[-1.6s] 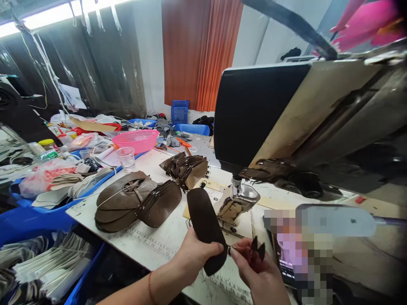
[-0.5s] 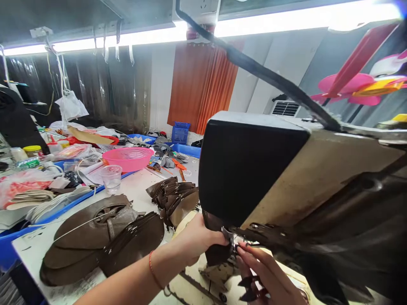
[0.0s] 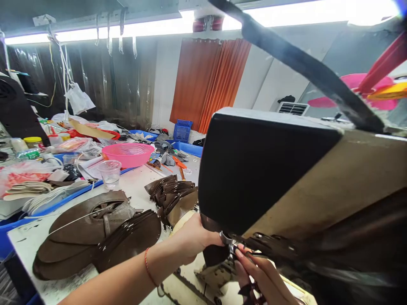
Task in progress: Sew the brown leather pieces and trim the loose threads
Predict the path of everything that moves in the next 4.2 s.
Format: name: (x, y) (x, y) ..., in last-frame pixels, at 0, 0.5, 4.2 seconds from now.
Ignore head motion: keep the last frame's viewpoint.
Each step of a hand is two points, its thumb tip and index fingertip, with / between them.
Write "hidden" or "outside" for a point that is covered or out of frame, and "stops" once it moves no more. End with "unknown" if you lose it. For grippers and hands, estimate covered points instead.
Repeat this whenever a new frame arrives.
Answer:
brown leather piece: hidden (213, 249) (156, 300)
thread snips: hidden (250, 293) outside
black tab with metal ring: hidden (234, 245) outside

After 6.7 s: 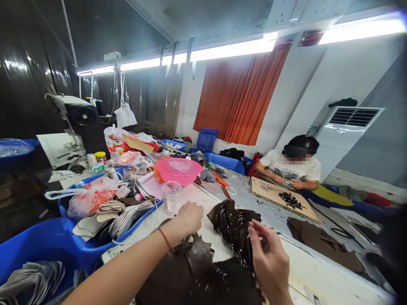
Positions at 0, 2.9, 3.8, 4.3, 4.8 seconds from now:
bunch of small black loop tabs: (291, 201) (269, 172) (329, 304) hidden hidden
left hand: (201, 218)/(198, 216) (199, 204)/(201, 207) (229, 220)/(225, 213) outside/(233, 286) outside/(236, 302)
right hand: (250, 230)/(251, 224) (276, 169)/(273, 175) unknown

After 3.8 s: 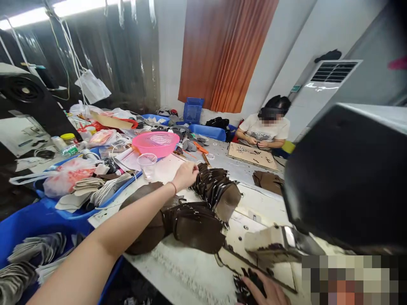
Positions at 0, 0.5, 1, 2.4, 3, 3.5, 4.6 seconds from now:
brown leather piece: (198, 230) (199, 236) (198, 233) outside outside outside outside
bunch of small black loop tabs: (251, 215) outside outside stops
left hand: (197, 177)/(195, 173) (196, 238)/(196, 220) (195, 250)/(197, 228) outside outside outside outside

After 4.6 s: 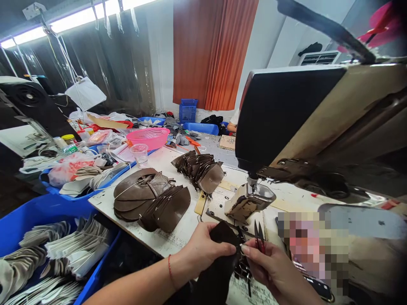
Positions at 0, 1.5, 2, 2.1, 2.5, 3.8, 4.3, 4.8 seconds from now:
brown leather piece: (219, 265) (237, 205) (236, 204) (236, 204) (237, 203) (229, 241) (235, 252) (211, 263)
thread snips: (260, 241) (280, 208) (278, 208) (278, 208) (277, 208) hidden hidden hidden
black tab with metal ring: (242, 248) (261, 185) (261, 186) (261, 186) (260, 187) (251, 226) (248, 229) hidden
left hand: (237, 251)/(234, 239) (259, 189)/(256, 180) (257, 190)/(254, 181) (258, 190)/(254, 182) (260, 188)/(254, 180) (245, 231)/(241, 217) (236, 240)/(249, 245) (214, 265)/(223, 258)
right hand: (241, 242)/(247, 252) (264, 197)/(260, 194) unknown

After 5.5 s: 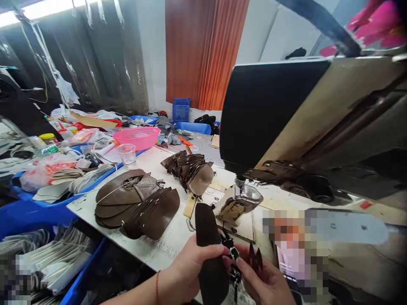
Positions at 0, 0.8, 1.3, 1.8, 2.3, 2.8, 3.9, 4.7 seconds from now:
brown leather piece: (211, 253) (208, 240) (204, 243) (205, 244) (205, 245) (203, 237) (201, 229) (211, 199)
thread snips: (256, 261) hidden hidden (251, 275) (255, 265) (246, 257) (262, 260) (264, 239)
black tab with metal ring: (234, 253) hidden hidden (228, 259) (229, 255) (227, 256) (233, 253) (240, 223)
left hand: (221, 249)/(218, 238) (226, 253)/(217, 237) (222, 257)/(217, 238) (230, 263)/(222, 250) (227, 250)/(221, 240) (209, 227)/(212, 224) (230, 250)/(224, 233) (233, 220)/(231, 205)

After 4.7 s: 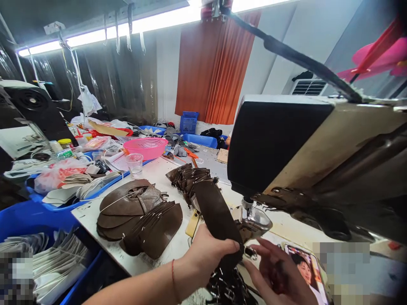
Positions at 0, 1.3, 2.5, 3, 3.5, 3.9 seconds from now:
brown leather piece: (218, 220) (230, 197) (223, 192) (212, 193) (205, 206) (209, 252)
thread snips: (277, 276) (274, 242) hidden hidden (275, 275) (273, 258)
black tab with metal ring: (250, 252) (255, 212) (256, 211) (247, 218) (239, 226) hidden
left hand: (242, 248)/(240, 231) (257, 211)/(251, 203) (248, 209)/(242, 199) (243, 192)/(235, 186) (230, 227)/(220, 213) (231, 235)/(227, 230)
right hand: (250, 259)/(250, 243) (261, 229)/(254, 219) unknown

